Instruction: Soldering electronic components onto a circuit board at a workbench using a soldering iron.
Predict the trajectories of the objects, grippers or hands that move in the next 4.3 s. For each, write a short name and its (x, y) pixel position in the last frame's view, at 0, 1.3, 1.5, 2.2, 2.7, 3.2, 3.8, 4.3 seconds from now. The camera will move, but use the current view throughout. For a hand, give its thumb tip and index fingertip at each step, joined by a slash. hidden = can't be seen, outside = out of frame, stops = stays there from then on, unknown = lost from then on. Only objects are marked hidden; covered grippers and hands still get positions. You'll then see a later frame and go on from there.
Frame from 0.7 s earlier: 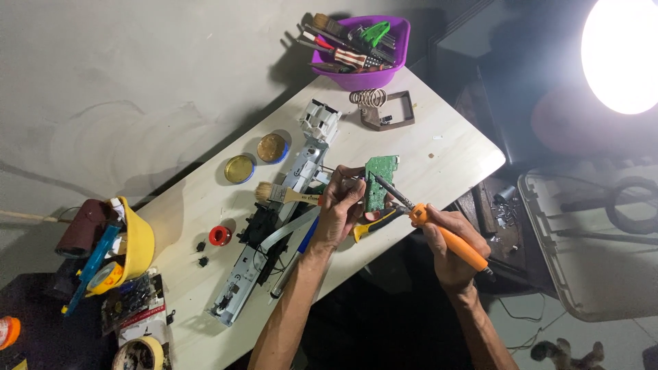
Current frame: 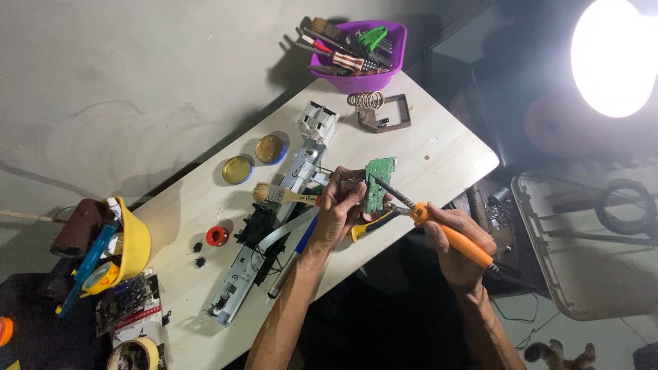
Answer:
green circuit board: (378, 184) (377, 183) (377, 183) (375, 193) (374, 204) (376, 200) (384, 189) (382, 184)
orange soldering iron: (431, 221) (431, 220) (431, 222) (455, 202) (434, 188) (427, 193) (432, 194) (424, 198)
left hand: (375, 182)/(373, 174) (374, 184)/(371, 175) (372, 181)/(371, 174) (358, 182)/(369, 170) (370, 188)/(380, 181) (358, 181)/(378, 179) (383, 217)/(380, 171) (379, 205)/(368, 168)
right hand: (428, 222)/(432, 206) (427, 220)/(431, 207) (430, 222)/(432, 207) (430, 210)/(445, 196) (401, 205)/(425, 178) (393, 210)/(416, 184) (398, 209)/(424, 183) (392, 214)/(414, 188)

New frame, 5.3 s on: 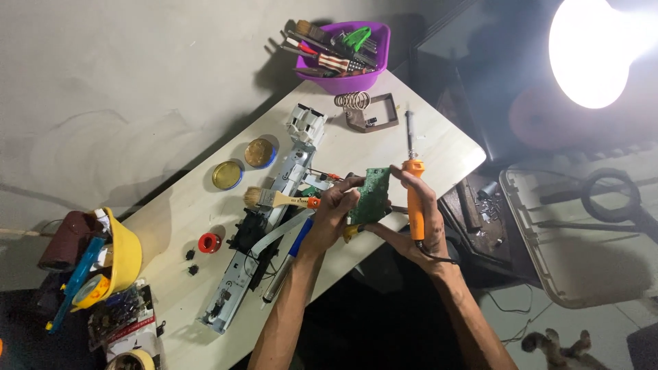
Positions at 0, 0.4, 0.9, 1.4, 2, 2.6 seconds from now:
green circuit board: (372, 195) (374, 197) (385, 187) (382, 181) (380, 176) (364, 166)
orange soldering iron: (414, 178) (416, 176) (432, 172) (428, 168) (432, 169) (445, 177)
left hand: (359, 190)/(370, 181) (362, 186)/(377, 183) (373, 221)/(372, 191) (360, 203)/(358, 201) (367, 201)/(361, 196) (357, 191)/(353, 195)
right hand: (363, 224)/(403, 167) (363, 225)/(405, 170) (373, 215)/(426, 163) (374, 212)/(422, 158) (377, 208)/(427, 158) (403, 205)/(439, 169)

